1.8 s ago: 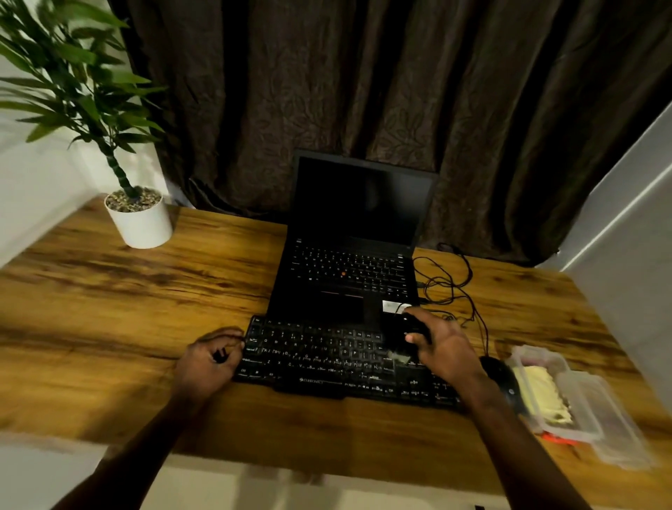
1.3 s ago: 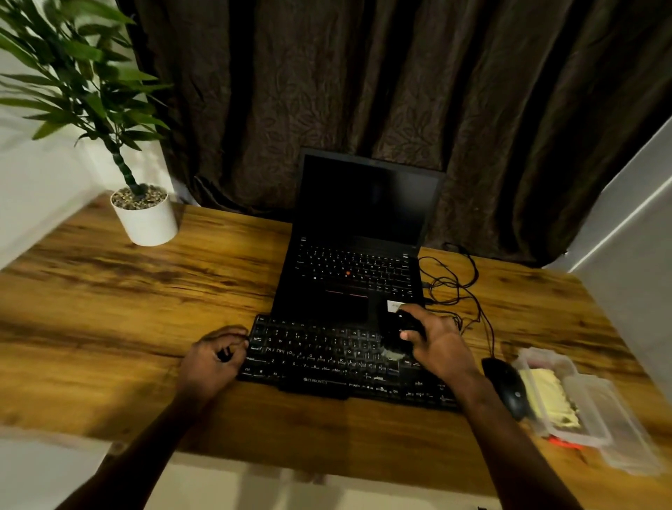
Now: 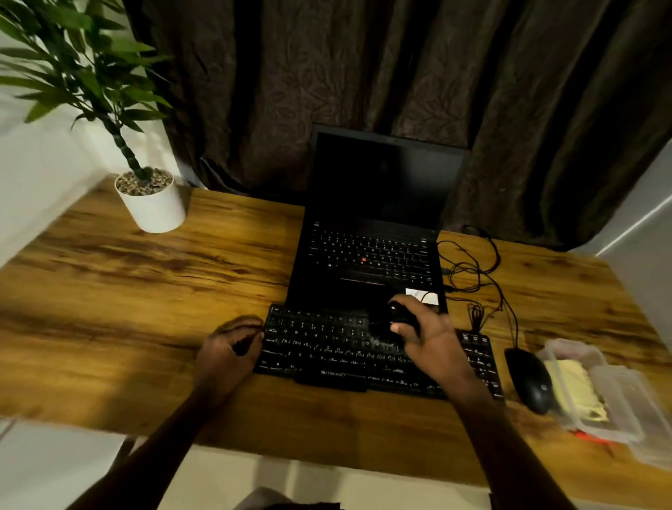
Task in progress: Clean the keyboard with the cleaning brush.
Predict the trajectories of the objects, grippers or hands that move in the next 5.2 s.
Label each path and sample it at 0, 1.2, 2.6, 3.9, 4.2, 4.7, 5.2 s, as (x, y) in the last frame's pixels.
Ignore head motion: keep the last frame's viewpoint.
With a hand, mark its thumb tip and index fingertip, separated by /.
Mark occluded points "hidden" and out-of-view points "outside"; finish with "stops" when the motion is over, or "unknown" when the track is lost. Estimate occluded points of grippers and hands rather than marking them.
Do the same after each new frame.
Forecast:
black cleaning brush: (392, 322) (421, 344) (385, 340) (364, 336) (371, 336) (364, 335) (359, 334)
left hand: (258, 333)/(261, 329) (256, 334)/(262, 327) (265, 380)/(266, 325) (267, 378)/(268, 325) stops
right hand: (396, 326)/(391, 299) (429, 350)/(421, 324) (389, 342)/(385, 318) (363, 343)/(362, 321) (368, 343)/(367, 319) (358, 341)/(359, 319) (356, 340)/(357, 316)

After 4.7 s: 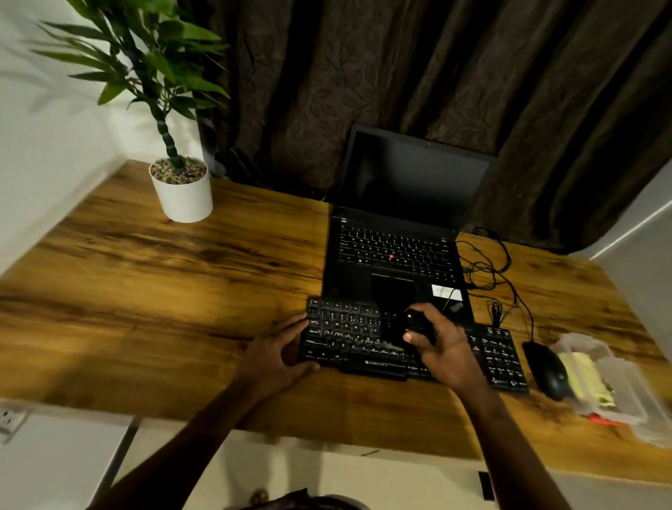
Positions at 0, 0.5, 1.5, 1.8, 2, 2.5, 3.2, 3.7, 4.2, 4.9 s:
black cleaning brush: (411, 326) (405, 326) (375, 319) (342, 318) (355, 317) (333, 315) (346, 308) (340, 299) (340, 311) (341, 322)
right hand: (406, 332)/(406, 312) (402, 331)/(402, 309) (372, 325)/(371, 302) (339, 325)/(337, 303) (353, 324)/(352, 299) (332, 321)/(330, 299) (342, 314)/(342, 287) (338, 304)/(336, 278) (338, 315)/(335, 293) (340, 326)/(336, 299)

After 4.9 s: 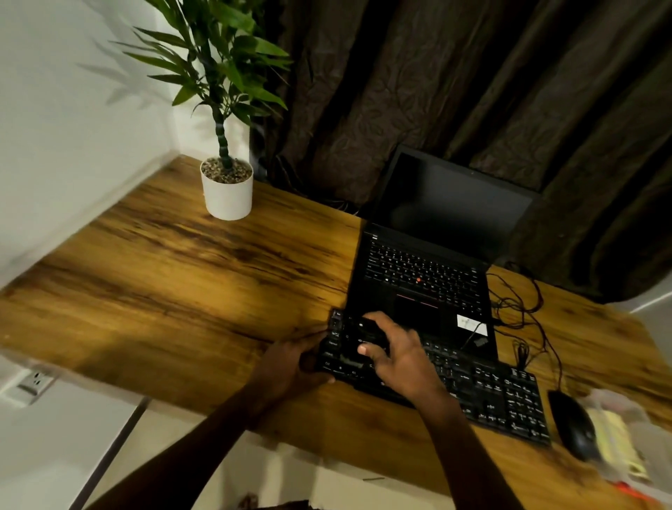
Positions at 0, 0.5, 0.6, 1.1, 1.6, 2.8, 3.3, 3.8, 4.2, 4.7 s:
black cleaning brush: (363, 340) (376, 338) (368, 339) (383, 344) (395, 350) (428, 360) (440, 364) (461, 373) (481, 385) (489, 393)
right hand: (362, 343)/(362, 315) (373, 342)/(374, 314) (364, 343)/(364, 319) (380, 350)/(378, 327) (392, 355)/(392, 333) (427, 366)/(428, 342) (437, 369)/(439, 345) (455, 378)/(458, 353) (479, 392)/(479, 366) (486, 400)/(488, 371)

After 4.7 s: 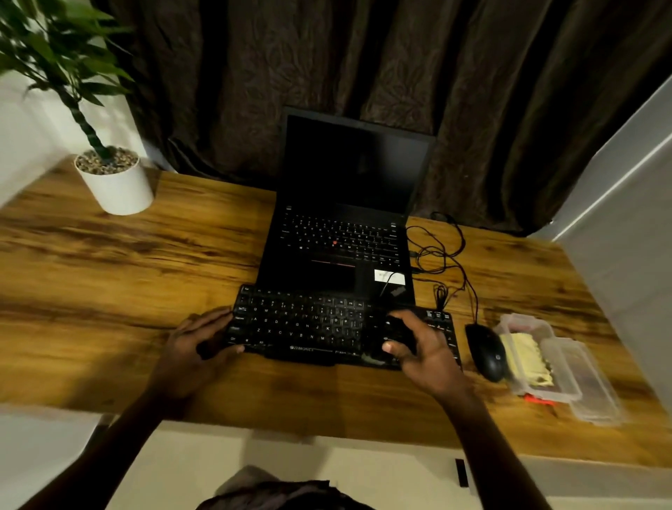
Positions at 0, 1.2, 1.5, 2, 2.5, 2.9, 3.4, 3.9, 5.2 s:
black cleaning brush: (386, 335) (348, 333) (359, 334) (345, 333) (321, 329) (269, 327) (251, 324) (236, 323) (369, 343)
right hand: (384, 343)/(384, 315) (346, 337)/(346, 311) (357, 339)/(356, 314) (342, 334)/(341, 309) (319, 334)/(318, 308) (270, 331)/(269, 306) (254, 330)/(253, 308) (239, 331)/(236, 306) (369, 353)/(373, 325)

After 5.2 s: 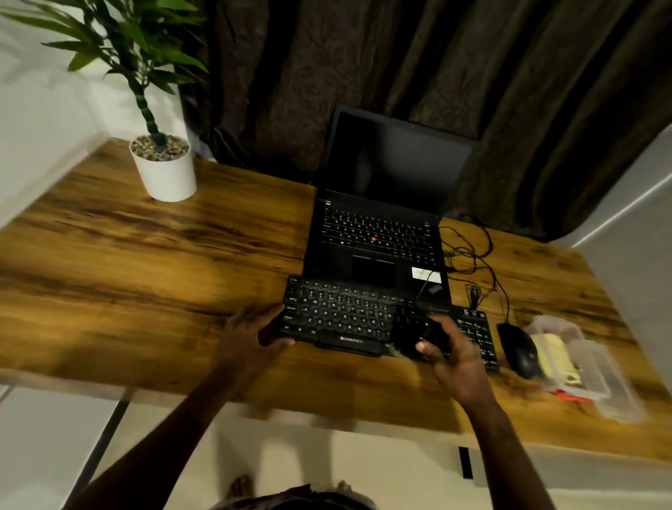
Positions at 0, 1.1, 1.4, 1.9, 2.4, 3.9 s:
black cleaning brush: (420, 336) (442, 311) (440, 292) (462, 294) (469, 297) (464, 303)
left hand: (295, 338)/(279, 301) (423, 374)/(409, 343) (423, 372)/(410, 341) (420, 370)/(410, 340) (417, 373)/(409, 342) (415, 373)/(408, 342)
right hand: (420, 347)/(424, 320) (444, 315)/(441, 294) (440, 298)/(438, 274) (461, 298)/(457, 274) (470, 302)/(466, 278) (463, 309)/(460, 282)

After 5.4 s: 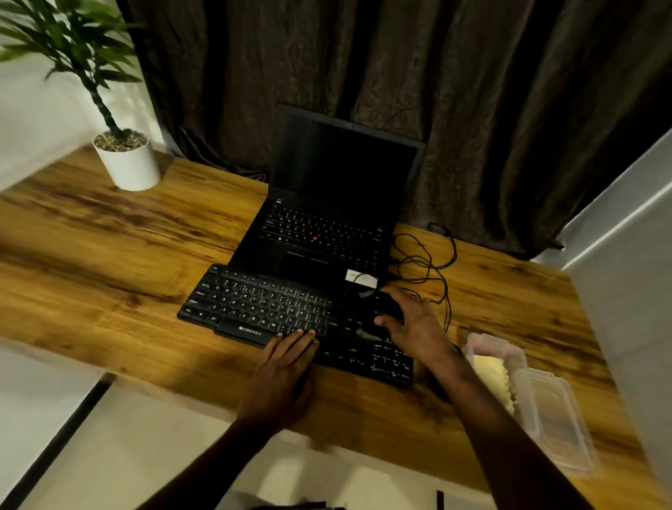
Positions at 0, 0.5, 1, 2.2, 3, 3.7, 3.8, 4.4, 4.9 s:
black cleaning brush: (379, 312) (378, 312) (371, 324) (364, 332) (360, 342) (368, 346) (353, 345) (351, 347) (355, 343)
right hand: (374, 318)/(377, 288) (373, 318)/(376, 287) (366, 329)/(367, 299) (358, 337)/(357, 309) (360, 349)/(358, 322) (366, 352)/(364, 323) (352, 353)/(350, 323) (347, 355)/(350, 322) (349, 348)/(351, 316)

